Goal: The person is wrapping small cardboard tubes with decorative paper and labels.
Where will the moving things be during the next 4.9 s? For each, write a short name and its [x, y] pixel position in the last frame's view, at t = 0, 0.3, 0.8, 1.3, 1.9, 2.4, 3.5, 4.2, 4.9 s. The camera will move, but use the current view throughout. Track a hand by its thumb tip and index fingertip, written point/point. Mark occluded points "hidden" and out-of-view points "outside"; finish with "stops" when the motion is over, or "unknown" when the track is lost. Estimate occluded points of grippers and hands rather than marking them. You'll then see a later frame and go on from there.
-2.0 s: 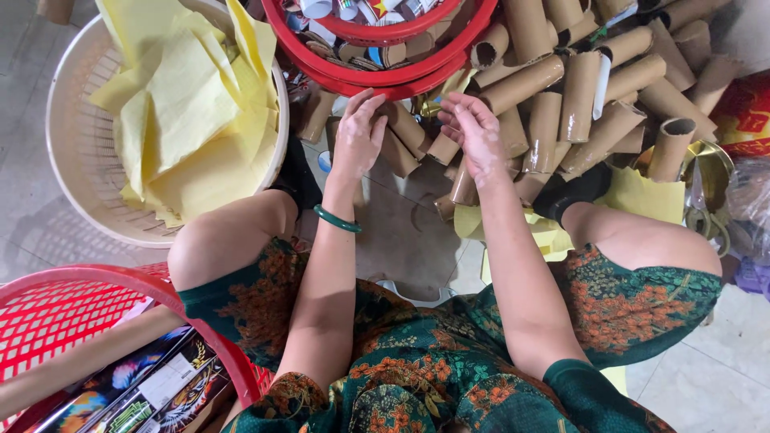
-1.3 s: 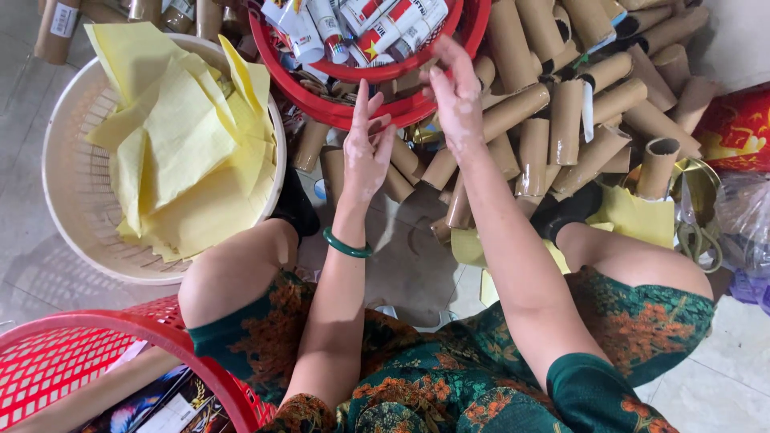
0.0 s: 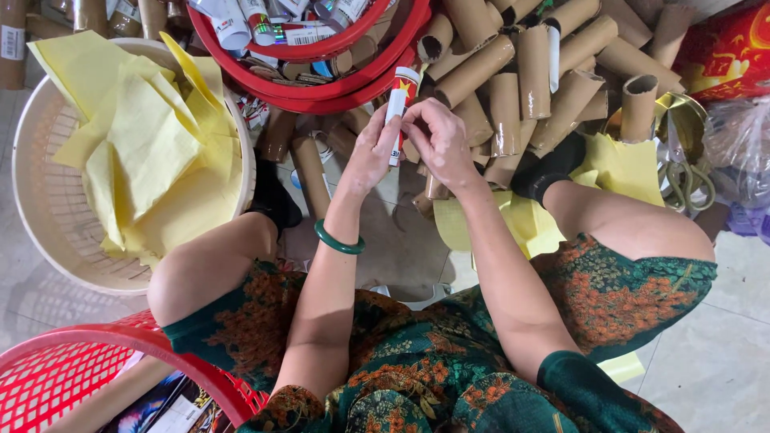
rolled red and white Vietnam flag paper: [399, 111] [412, 113] [414, 133] [422, 120] [563, 131] [579, 141] [596, 149] [567, 144] [491, 125]
left hand: [396, 119]/[398, 103] [414, 133]/[398, 103] [414, 143]/[410, 124] [423, 128]/[427, 112] [576, 135]/[579, 123] [592, 142]/[595, 137] [607, 158]/[614, 144] [571, 145]/[582, 144] [484, 158]/[494, 95]
right hand: [406, 125]/[411, 119] [435, 108]/[440, 109] [457, 95]/[463, 91] [477, 96]/[485, 97] [605, 123]/[611, 131] [667, 129]/[673, 133] [679, 160]/[701, 147] [630, 159]/[652, 146] [499, 139]/[506, 142]

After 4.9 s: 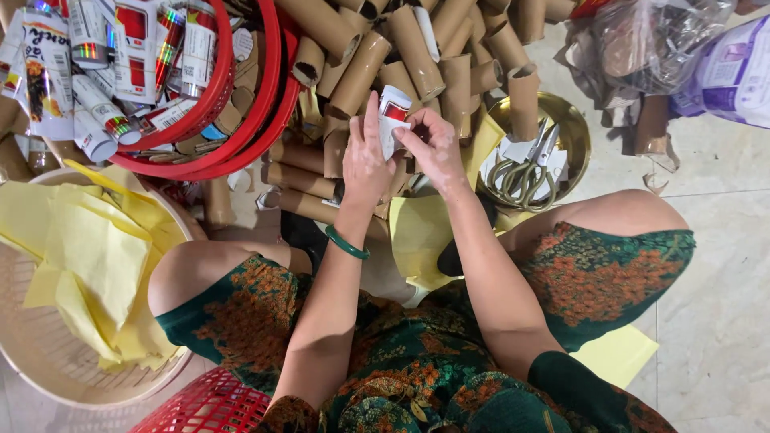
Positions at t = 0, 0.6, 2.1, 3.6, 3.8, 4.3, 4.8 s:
rolled red and white Vietnam flag paper: [392, 118] [337, 135] [335, 124] [338, 116] [324, 116] [252, 133] [288, 118]
white barcode label: [391, 137] [399, 134] [376, 129] [397, 118] [387, 123] [313, 98] [331, 107]
white label backing paper: hidden hidden hidden [408, 115] [418, 121] [442, 99] [421, 105]
left hand: [397, 153]/[368, 95] [354, 134]/[344, 129] [364, 127]/[343, 120] [367, 124]/[347, 107] [353, 122]/[335, 107] [283, 124]/[258, 114] [321, 121]/[297, 107]
right hand: [398, 131]/[406, 131] [418, 130]/[418, 127] [405, 132]/[403, 135] [424, 123]/[424, 123] [439, 120]/[437, 119] [462, 112]/[463, 113] [438, 111]/[437, 118]

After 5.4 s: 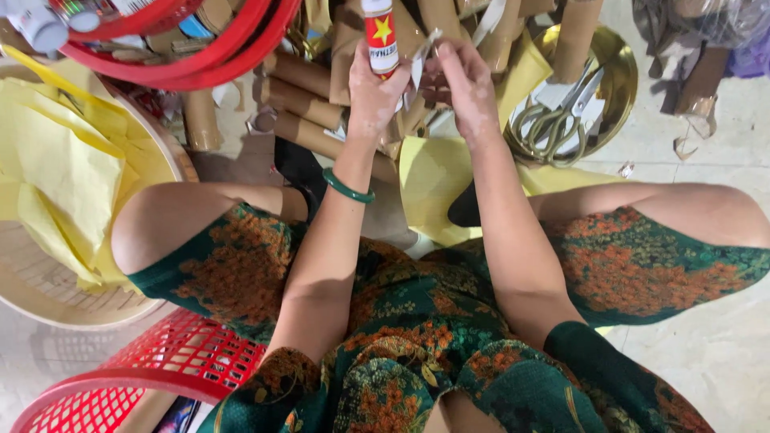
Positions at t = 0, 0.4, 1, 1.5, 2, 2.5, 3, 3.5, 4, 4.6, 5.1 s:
rolled red and white Vietnam flag paper: [381, 38] [392, 46] [362, 71] [362, 18] outside [386, 36] [379, 33] [408, 37] [380, 49] [373, 61] [459, 58]
white barcode label: [422, 59] [427, 49] [483, 40] [468, 55] [471, 57] [452, 62] [451, 48] [474, 35] [441, 33] [388, 30] [388, 30]
brown cardboard tube: outside outside outside outside outside [444, 14] [441, 15] [473, 15] [433, 28] [378, 22] [378, 22]
left hand: [405, 62]/[390, 44] [422, 72]/[401, 48] [389, 81]/[372, 71] [383, 41]/[348, 19] [395, 15]/outside [402, 61]/[406, 39] [401, 62]/[402, 31] [431, 70]/[424, 33] [405, 71]/[398, 38] [400, 74]/[382, 65] [470, 58]/[468, 54]
right hand: [444, 48]/[435, 46] [444, 58]/[440, 38] [500, 37]/[512, 18] [483, 47]/[489, 34] [484, 45]/[492, 32] [472, 43]/[476, 28] [457, 33]/outside [465, 15]/[474, 2] [446, 33]/[432, 26] [443, 57]/[443, 43] [517, 57]/[528, 44]

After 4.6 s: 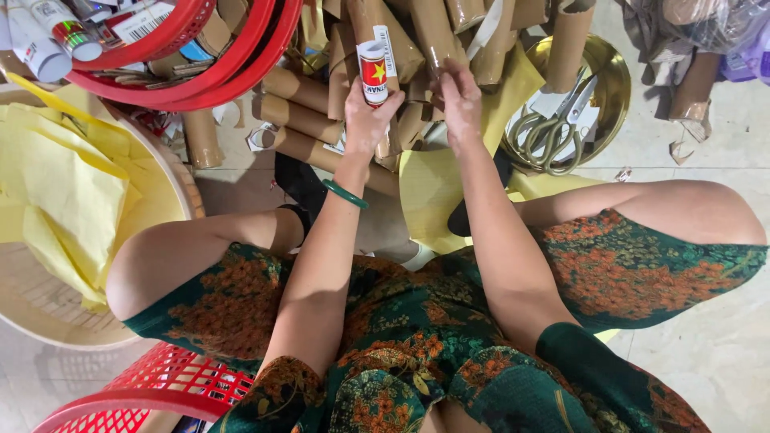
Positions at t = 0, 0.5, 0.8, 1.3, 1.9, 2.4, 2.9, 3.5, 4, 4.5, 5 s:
rolled red and white Vietnam flag paper: [374, 79] [459, 77] [486, 83] [488, 81] [417, 34] [320, 50] [372, 91] [405, 76] [437, 61] [449, 92] [422, 71]
yellow paper sheet: [511, 90] [511, 90] [511, 90] [539, 75] [506, 55] [421, 75] [407, 87] [409, 87] [416, 55] [457, 41] [405, 80]
left hand: [401, 92]/[384, 83] [471, 78]/[468, 73] [500, 79]/[496, 78] [502, 79]/[498, 76] [428, 25]/[427, 27] [323, 59]/[316, 31] [370, 97]/[359, 77] [391, 132]/[379, 107] [405, 100]/[401, 90] [411, 112]/[408, 96] [381, 73]/[411, 67]
right hand: [444, 75]/[444, 60] [517, 74]/[528, 60] [536, 85]/[549, 72] [528, 85]/[539, 76] [514, 49]/[531, 15] [377, 124]/[376, 122] [393, 124]/[390, 118] [395, 104]/[396, 99] [425, 84]/[424, 65] [488, 64]/[469, 53] [423, 85]/[430, 61]

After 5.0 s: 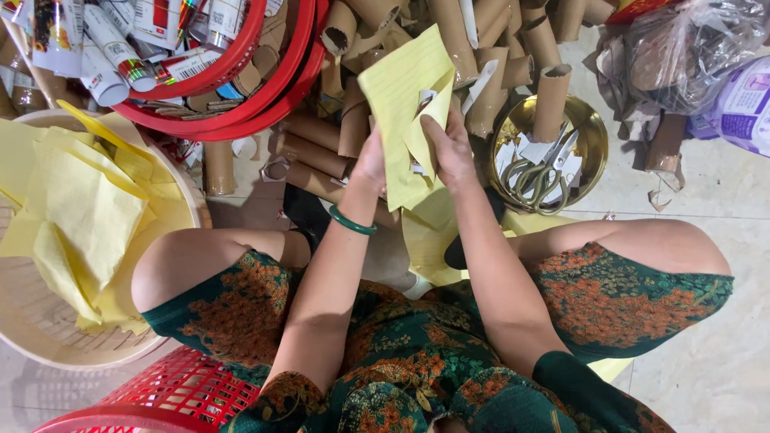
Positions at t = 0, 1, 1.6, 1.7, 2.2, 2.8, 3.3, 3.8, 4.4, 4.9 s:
yellow paper sheet: [409, 111] [332, 96] [373, 80] [366, 81] [344, 83] [352, 87] [316, 83] [354, 73] [357, 93] [325, 80]
left hand: [387, 106]/[413, 103] [320, 85]/[308, 79] [406, 93]/[372, 70] [393, 91]/[370, 67] [371, 83]/[352, 70] [375, 79]/[358, 61] [344, 72]/[321, 52] [383, 77]/[367, 65] [354, 85]/[369, 64] [348, 76]/[348, 67]
right hand: [424, 117]/[430, 98] [398, 147]/[407, 152] [401, 146]/[419, 107] [389, 162]/[400, 114] [397, 155]/[394, 113] [405, 138]/[403, 129] [412, 131]/[409, 129] [426, 132]/[421, 120] [400, 160]/[400, 129] [404, 132]/[415, 117]

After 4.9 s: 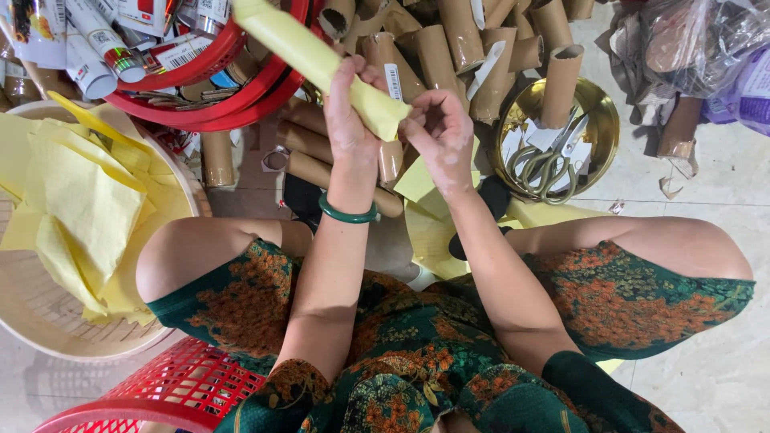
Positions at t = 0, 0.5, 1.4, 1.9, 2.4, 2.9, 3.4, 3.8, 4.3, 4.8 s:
white barcode label: [393, 82] [393, 82] [376, 81] hidden hidden hidden hidden hidden hidden hidden
brown cardboard tube: [384, 63] [384, 63] [374, 89] [372, 112] [388, 115] [389, 121] [393, 128] stops
yellow paper sheet: [322, 67] [301, 64] [278, 64] [354, 44] [385, 64] [394, 105] [396, 105] [392, 115] [401, 113] [401, 114]
left hand: [346, 63]/[345, 53] [341, 63]/[327, 45] [328, 61]/[292, 51] [392, 59]/[362, 39] [401, 100]/[388, 79] [410, 126]/[384, 84] [386, 105]/[394, 90] [393, 118]/[395, 92] [403, 122]/[404, 96] [389, 120]/[393, 92]
right hand: [404, 121]/[415, 106] [382, 136]/[382, 130] [400, 106]/[419, 62] [369, 127]/[393, 48] [384, 116]/[401, 62] [399, 111]/[398, 91] [407, 114]/[401, 100] [407, 119]/[394, 105] [413, 107]/[414, 99] [409, 120]/[404, 99]

